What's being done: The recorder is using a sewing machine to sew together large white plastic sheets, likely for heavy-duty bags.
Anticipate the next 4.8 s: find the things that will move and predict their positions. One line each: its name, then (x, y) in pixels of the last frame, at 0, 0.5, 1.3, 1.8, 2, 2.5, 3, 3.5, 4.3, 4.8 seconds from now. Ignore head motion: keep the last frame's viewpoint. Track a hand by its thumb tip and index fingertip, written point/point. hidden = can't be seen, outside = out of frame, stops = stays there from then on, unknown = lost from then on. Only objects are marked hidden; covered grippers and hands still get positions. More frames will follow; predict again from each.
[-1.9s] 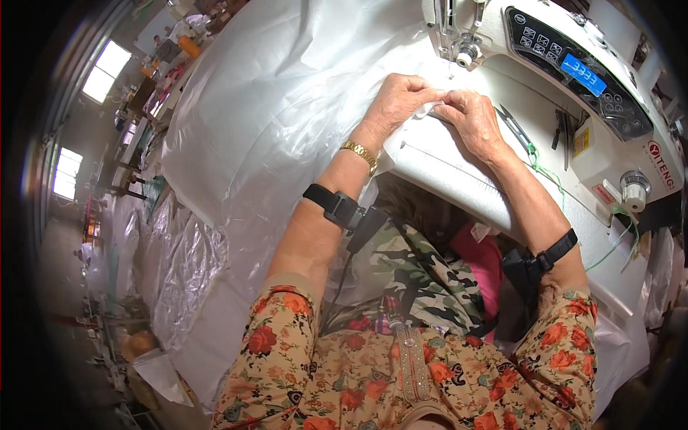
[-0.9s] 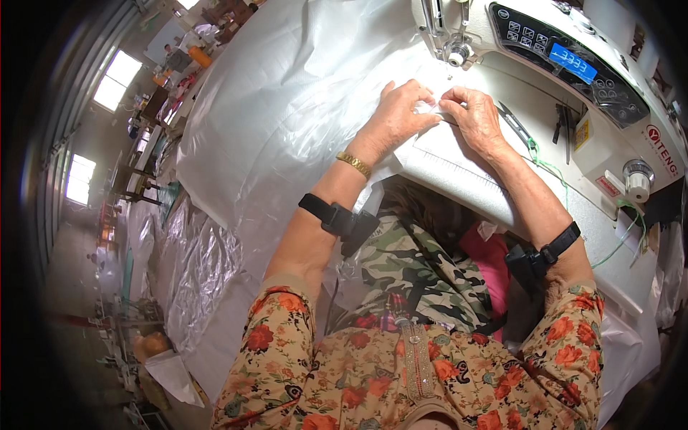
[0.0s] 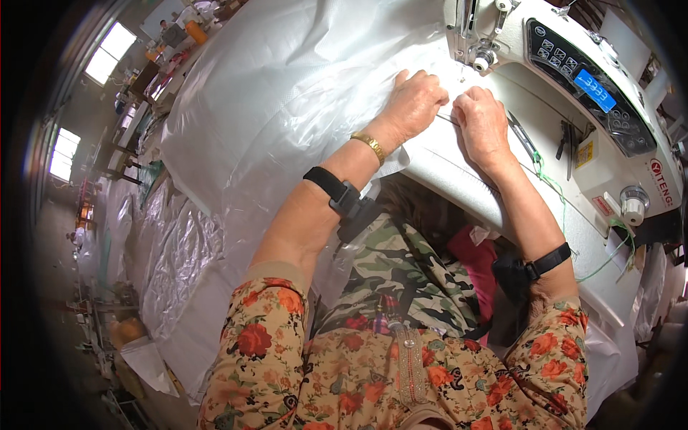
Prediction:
large white plastic sheet: (299, 97) (298, 89) (298, 98) (296, 102) (298, 101) (286, 102) (329, 133) (276, 135) (291, 156) (286, 153)
left hand: (439, 103)/(441, 106) (433, 100)/(433, 104) (438, 87)/(436, 92) (443, 86)/(441, 90) (444, 86)/(443, 88) (426, 34)/(428, 43) (332, 85)/(311, 72) (160, 127)/(149, 122) (346, 97)/(339, 83) (400, 210)/(398, 207)
right hand: (459, 111)/(459, 110) (460, 119)/(458, 114) (467, 109)/(467, 104) (471, 107)/(470, 100) (473, 108)/(471, 100) (475, 111)/(475, 98) (492, 122)/(494, 111) (472, 174)/(471, 166) (407, 259)/(401, 261) (404, 246)/(396, 243)

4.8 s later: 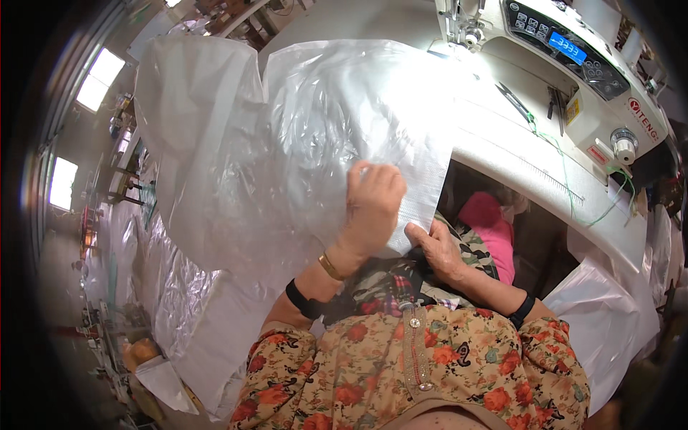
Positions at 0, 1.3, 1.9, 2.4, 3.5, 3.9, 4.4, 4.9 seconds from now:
large white plastic sheet: (285, 145) (284, 150) (284, 152) (285, 162) (286, 158) (270, 137) (271, 122) (282, 133)
left hand: (401, 188)/(398, 185) (406, 204)/(398, 195) (405, 215)/(400, 212) (395, 217)/(395, 214) (407, 237)/(415, 223) (403, 217)/(399, 220) (410, 129)/(408, 130) (401, 103)/(393, 81)
right hand: (409, 225)/(401, 225) (398, 241)/(392, 239) (389, 251)/(388, 242) (453, 118)/(443, 107) (446, 98)/(448, 91) (428, 112)/(435, 88) (417, 112)/(418, 74) (439, 88)/(431, 70)

